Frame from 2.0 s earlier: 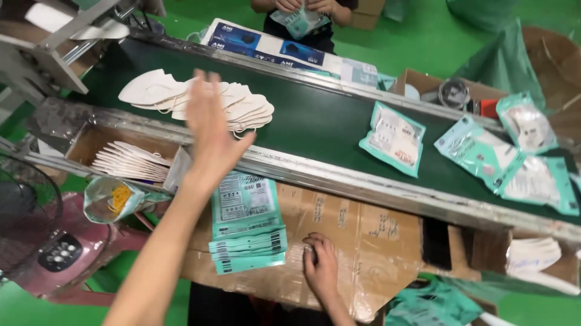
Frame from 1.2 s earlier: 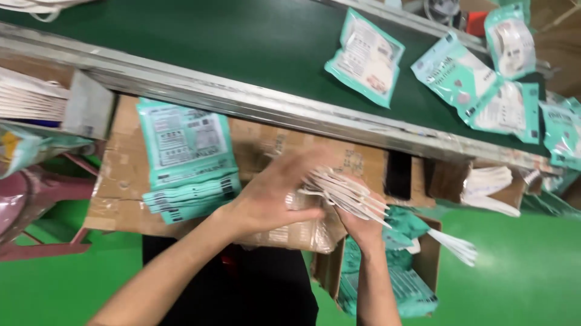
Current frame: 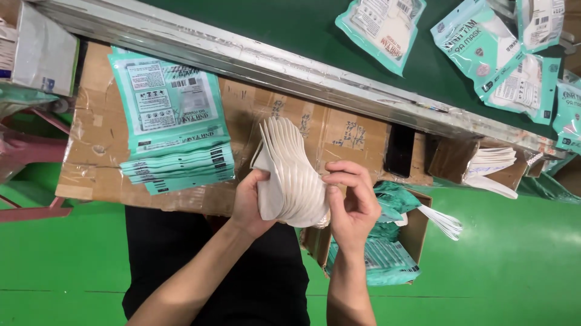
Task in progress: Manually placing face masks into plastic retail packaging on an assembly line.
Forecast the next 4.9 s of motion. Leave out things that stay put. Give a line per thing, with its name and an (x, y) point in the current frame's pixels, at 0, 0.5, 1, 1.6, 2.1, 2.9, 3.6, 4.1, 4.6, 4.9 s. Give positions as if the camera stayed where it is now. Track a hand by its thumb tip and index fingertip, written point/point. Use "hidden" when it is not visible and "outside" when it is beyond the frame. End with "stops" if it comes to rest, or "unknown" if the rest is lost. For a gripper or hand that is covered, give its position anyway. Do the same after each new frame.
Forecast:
stack of white face masks: (290, 177) (293, 175) (292, 176) (243, 161) (107, 221) (303, 167) (311, 141) (234, 153) (286, 172) (283, 176)
teal plastic mask pouch: (170, 98) (170, 98) (170, 98) (170, 98) (170, 98) (170, 98) (168, 106) (193, 114) (283, 110) (276, 112)
left hand: (268, 172)/(292, 165) (269, 173)/(292, 166) (271, 176)/(292, 171) (229, 176)/(241, 158) (77, 257)/(67, 233) (299, 189)/(278, 138) (203, 138)/(201, 131) (215, 143)/(216, 129) (272, 178)/(273, 174) (259, 154)/(257, 132)
right hand: (330, 185)/(330, 179) (327, 185)/(334, 173) (323, 181)/(330, 174) (266, 170)/(266, 160) outside (300, 183)/(330, 141) (323, 141)/(320, 128) (245, 141)/(251, 120) (294, 157)/(303, 146) (301, 154)/(316, 139)

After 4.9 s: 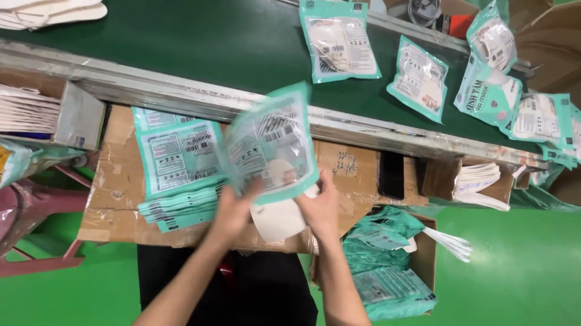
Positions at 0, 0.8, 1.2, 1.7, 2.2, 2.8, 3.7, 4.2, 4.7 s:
stack of white face masks: hidden (107, 9) (107, 9) (107, 9) (107, 9) (255, 91) (304, 208) (292, 195) (260, 180)
teal plastic mask pouch: (272, 145) (290, 190) (279, 205) (281, 223) (322, 152) (381, 62) stops
teal plastic mask pouch: (182, 158) (182, 158) (182, 158) (182, 158) (182, 158) (182, 158) (182, 158) (182, 158) (170, 154)
left hand: (257, 181)/(255, 162) (300, 226)/(308, 198) (245, 202)/(245, 193) (261, 213)/(263, 208) (258, 179)/(242, 140) (256, 111)/(275, 95) (291, 221)/(279, 170) (258, 203)/(258, 174) (188, 189)/(188, 185)
right hand: (297, 182)/(310, 167) (315, 214)/(323, 198) (333, 200)/(337, 195) (320, 210)/(323, 214) (356, 165)/(362, 168) (320, 176)/(338, 149) (292, 221)/(321, 176) (310, 201)/(312, 188) (289, 174)/(291, 157)

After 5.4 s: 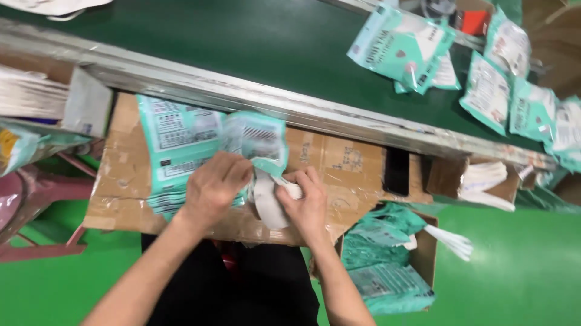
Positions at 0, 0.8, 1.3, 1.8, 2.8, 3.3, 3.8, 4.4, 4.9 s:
stack of white face masks: (272, 197) (278, 176) hidden hidden hidden hidden hidden hidden hidden
stack of white face masks: hidden hidden hidden hidden (218, 47) (218, 47) (157, 16) (332, 191) (303, 194)
teal plastic mask pouch: (255, 145) (250, 121) (307, 168) (284, 208) (294, 232) (297, 229) (355, 70) stops
left hand: (247, 172)/(247, 165) (263, 182)/(257, 167) (303, 233)/(307, 218) (230, 200)/(235, 193) (246, 217)/(252, 212) (289, 223)/(289, 215) (175, 47)/outside (305, 221)/(302, 153) (300, 213)/(291, 166)
right hand: (282, 186)/(287, 179) (293, 197)/(289, 185) (321, 203)/(333, 182) (346, 202)/(350, 196) (329, 209)/(330, 211) (311, 223)/(309, 221) (313, 141)/(328, 113) (314, 198)/(328, 169) (294, 212)/(332, 173)

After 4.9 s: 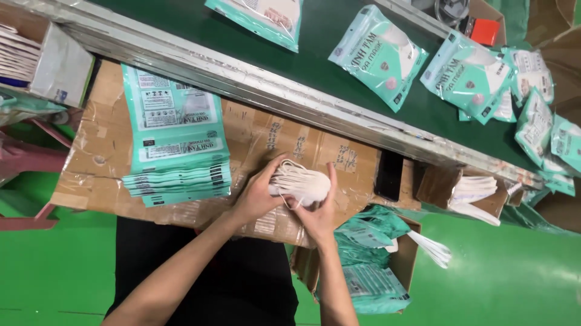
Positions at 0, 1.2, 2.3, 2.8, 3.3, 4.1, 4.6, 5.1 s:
stack of white face masks: (300, 183) (252, 183) (295, 162) hidden hidden hidden hidden hidden
stack of white face masks: (18, 54) (18, 54) (18, 54) (18, 54) (18, 54) (18, 54) (57, 88) (69, 86)
teal plastic mask pouch: (174, 107) (215, 138) (282, 156) (302, 211) (313, 229) (315, 211) (377, 85) (377, 85)
left hand: (294, 202)/(287, 154) (222, 164)/(225, 156) (277, 200)/(274, 187) (268, 206)/(273, 186) unknown
right hand: (288, 201)/(329, 163) (264, 167)/(265, 163) (297, 197)/(294, 185) (301, 220)/(310, 212) (336, 208)/(337, 207) (348, 192)/(353, 190) (311, 175)/(309, 162) (293, 199)/(288, 189)

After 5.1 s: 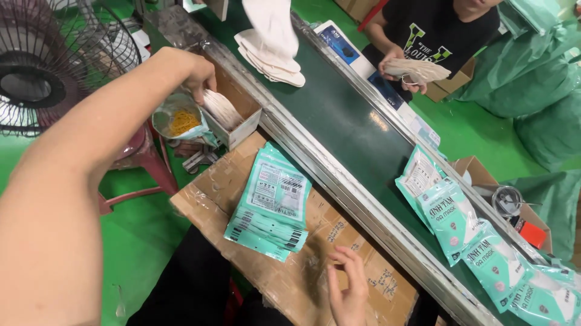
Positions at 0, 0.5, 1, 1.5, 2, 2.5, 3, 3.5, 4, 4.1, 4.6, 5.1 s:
stack of white face masks: (221, 109) (246, 78) (362, 252) (341, 261) (347, 253) (336, 237) (301, 235) (332, 243) (346, 220) (358, 217) hidden hidden
teal plastic mask pouch: (278, 188) (278, 188) (278, 188) (278, 188) (278, 188) (267, 171) (306, 182) (358, 197) (338, 193) (350, 206) (359, 259) (343, 274)
left hand: (194, 104)/(213, 92) (255, 114)/(265, 108) (340, 256)/(351, 222) (319, 269)/(328, 221) (308, 243)/(323, 221) (260, 200)/(261, 199) (293, 209)/(296, 205) (318, 219)/(316, 198) (323, 236)/(324, 227) (330, 256)/(333, 248) (352, 268)/(363, 253) (339, 241)/(343, 238)
right hand: (332, 265)/(333, 255) (331, 251)/(347, 232) (345, 268)/(357, 261) (319, 266)/(362, 250) (338, 274)/(347, 264) (348, 245)/(354, 235) (312, 232)/(313, 225) (340, 243)/(349, 239) (335, 251)/(330, 240) (339, 252)/(334, 244) (349, 272)/(364, 264) (381, 273)/(381, 276)

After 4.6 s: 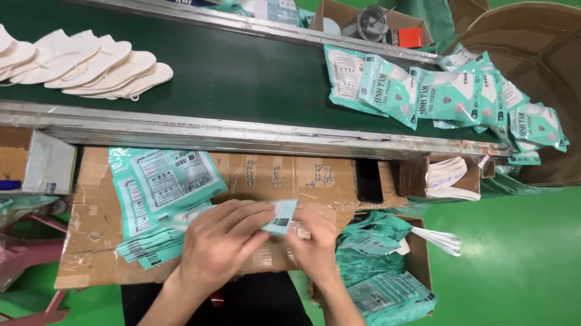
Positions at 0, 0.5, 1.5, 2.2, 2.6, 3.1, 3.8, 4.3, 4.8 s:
stack of white face masks: (111, 69) (111, 69) (115, 51) (285, 200) (278, 203) (276, 205) (222, 197) (254, 211) (255, 191)
teal plastic mask pouch: (272, 217) (276, 233) (500, 103) hidden hidden hidden hidden hidden hidden
teal plastic mask pouch: (179, 177) (179, 177) (179, 177) (179, 177) (179, 177) (179, 177) (164, 175) (214, 165) (198, 157)
left hand: (268, 234)/(267, 213) (245, 214)/(247, 207) (150, 81)/(116, 23) (273, 232)/(247, 169) (269, 224)/(254, 180) (229, 213)/(228, 190) (197, 194)/(199, 181) (235, 211)/(238, 203) (234, 199)/(227, 189)
right hand: (285, 221)/(291, 206) (315, 198)/(317, 200) (382, 172)/(375, 163) (281, 211)/(294, 179) (278, 225)/(286, 199) (290, 213)/(292, 198) (227, 185)/(228, 175) (258, 193)/(264, 184) (271, 199)/(276, 185)

